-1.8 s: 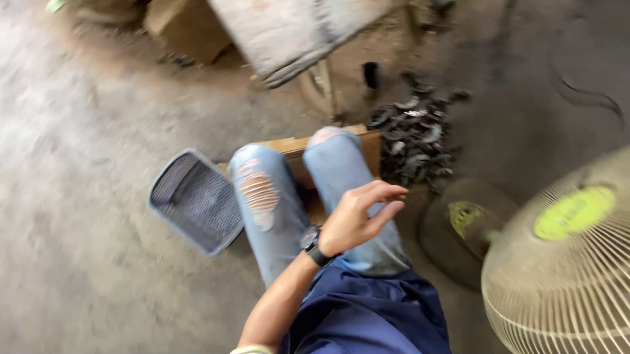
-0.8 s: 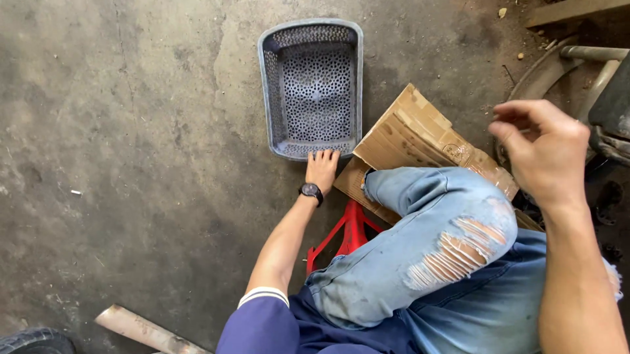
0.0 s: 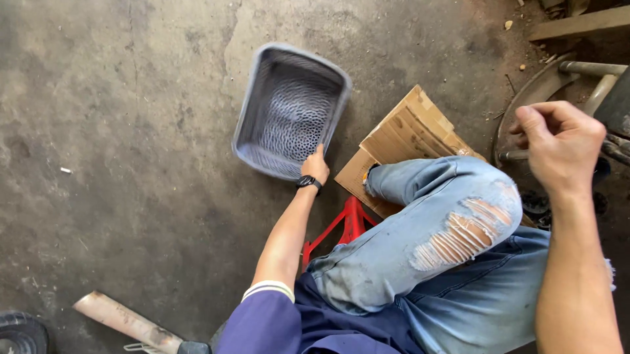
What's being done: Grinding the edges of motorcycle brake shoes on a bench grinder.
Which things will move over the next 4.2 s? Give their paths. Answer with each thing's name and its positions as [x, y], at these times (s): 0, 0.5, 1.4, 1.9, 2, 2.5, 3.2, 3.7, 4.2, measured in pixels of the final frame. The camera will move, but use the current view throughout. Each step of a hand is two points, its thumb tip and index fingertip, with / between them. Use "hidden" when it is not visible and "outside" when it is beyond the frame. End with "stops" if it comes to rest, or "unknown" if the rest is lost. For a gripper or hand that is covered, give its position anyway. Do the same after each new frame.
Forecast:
blue-grey perforated plastic basket: [292, 113] [286, 112] [275, 118] stops
curved metal brake shoe: hidden hidden hidden hidden hidden [492, 250] [560, 249] outside outside
left hand: [324, 163]/[319, 147] [322, 148]/[317, 132] outside outside outside outside [627, 243]/outside outside outside
right hand: [523, 111]/[522, 117] [600, 139]/[604, 144] outside outside outside/[629, 262] [479, 244]/[494, 243] [555, 256]/[567, 257] outside outside

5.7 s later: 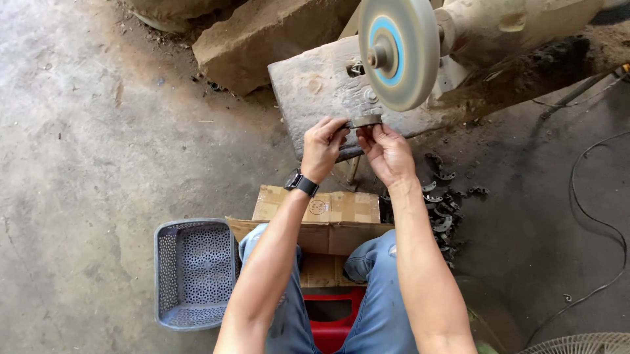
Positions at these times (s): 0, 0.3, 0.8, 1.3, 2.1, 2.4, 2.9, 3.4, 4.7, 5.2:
curved metal brake shoe: [363, 121] [384, 119] [373, 118] [380, 120] [378, 120] [374, 115] [374, 117] [377, 117] [404, 115] [381, 116]
left hand: [346, 130]/[347, 121] [371, 133]/[369, 128] [365, 130]/[363, 124] [372, 128]/[369, 121] [368, 134]/[365, 138] [364, 133]/[364, 131] [358, 132]/[359, 124] [370, 128]/[368, 121] [389, 121]/[386, 114] [368, 129]/[367, 121]
right hand: [379, 124]/[370, 119] [402, 120]/[396, 118] [392, 117]/[386, 113] [400, 116]/[394, 113] [395, 114]/[387, 109] [389, 112]/[382, 109] [391, 116]/[382, 113] [401, 116]/[393, 112] [424, 112]/[413, 110] [400, 117]/[391, 116]

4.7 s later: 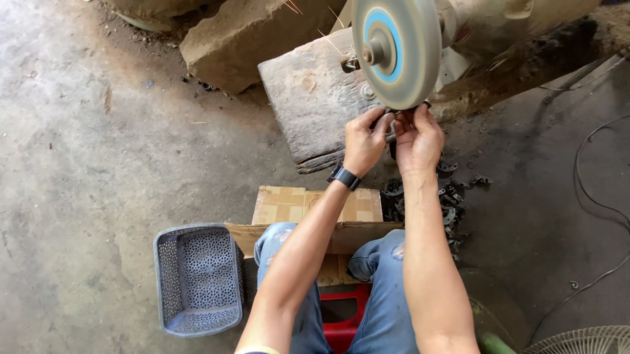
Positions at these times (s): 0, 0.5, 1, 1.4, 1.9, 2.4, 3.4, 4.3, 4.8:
curved metal brake shoe: [405, 109] [380, 111] [396, 113] [401, 112] [383, 116] [397, 115] [359, 107] stops
left hand: [389, 116]/[386, 108] [366, 126]/[366, 117] [388, 117]/[388, 113] [391, 114]/[392, 109] [376, 123]/[372, 114] [385, 120]/[382, 113] [346, 126]/[347, 120] [339, 124]/[340, 117] [347, 121]/[346, 111]
right hand: [425, 104]/[414, 103] [400, 111]/[391, 109] [420, 106]/[412, 101] [425, 104]/[416, 102] [408, 109]/[400, 105] [420, 107]/[411, 104] [373, 110]/[365, 106] [368, 112]/[361, 108] [377, 108]/[370, 104]

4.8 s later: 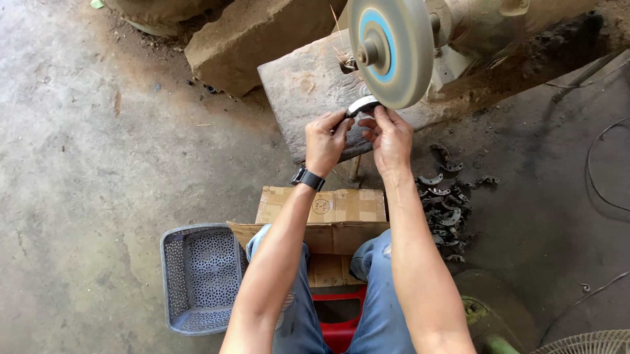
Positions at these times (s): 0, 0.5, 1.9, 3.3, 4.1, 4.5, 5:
curved metal brake shoe: [362, 104] [364, 105] [374, 113] [338, 134] [137, 225] [206, 264] [201, 268]
left hand: [350, 120]/[348, 110] [355, 117]/[352, 108] [367, 130]/[371, 129] [334, 160]/[329, 148] [154, 238]/[152, 235] [213, 263]/[209, 267] [201, 267]/[193, 268]
right hand: [380, 106]/[373, 103] [385, 108]/[376, 103] [390, 110]/[383, 109] [345, 126]/[331, 123] [149, 228]/[145, 226] [165, 255]/[165, 252] [159, 252]/[160, 248]

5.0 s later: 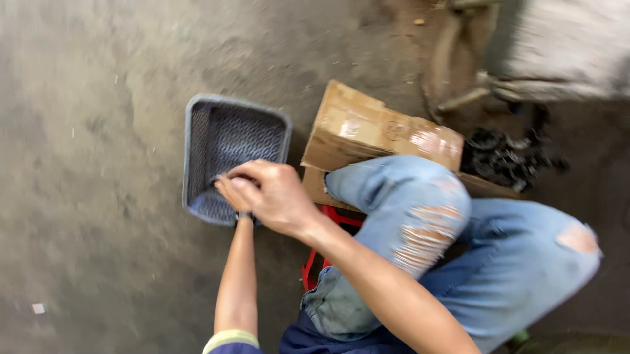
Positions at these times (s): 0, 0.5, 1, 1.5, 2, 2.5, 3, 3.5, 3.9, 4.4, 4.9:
curved metal brake shoe: [225, 185] [224, 192] [223, 202] stops
curved metal brake shoe: hidden hidden hidden [461, 167] [501, 172] outside [609, 44] [593, 37] [604, 43] [619, 40] [617, 34]
left hand: [233, 188]/[224, 187] [319, 180]/[314, 180] [489, 131]/[511, 110] outside outside [629, 135]/[617, 136] [599, 53]/[608, 36] [605, 39]/[607, 31] [624, 43]/[623, 36] [611, 53]/[612, 43] [611, 48]/[612, 39]
right hand: [235, 183]/[232, 175] [311, 234]/[301, 219] outside [459, 170]/[456, 181] [519, 171]/[505, 162] outside [602, 56]/[597, 44] [587, 47]/[580, 37] [602, 55]/[599, 45] [629, 48]/[628, 37] [620, 46]/[616, 34]

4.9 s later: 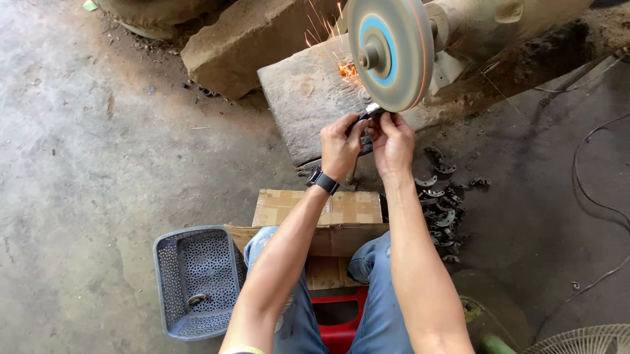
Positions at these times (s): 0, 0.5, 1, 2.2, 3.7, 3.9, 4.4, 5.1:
curved metal brake shoe: [372, 110] [385, 114] [364, 110] [357, 112] [367, 110] [376, 112] [361, 112] [355, 109]
left hand: [364, 121]/[363, 116] [372, 117]/[370, 113] [356, 124]/[354, 119] [342, 128]/[341, 119] [358, 123]/[357, 115] [365, 121]/[364, 113] [348, 130]/[348, 124] [346, 129]/[342, 127]
right hand: [387, 112]/[382, 106] [394, 116]/[390, 111] [377, 111]/[373, 104] [367, 115]/[361, 109] [382, 110]/[377, 105] [390, 109]/[386, 104] [373, 114]/[368, 107] [366, 110]/[360, 106]

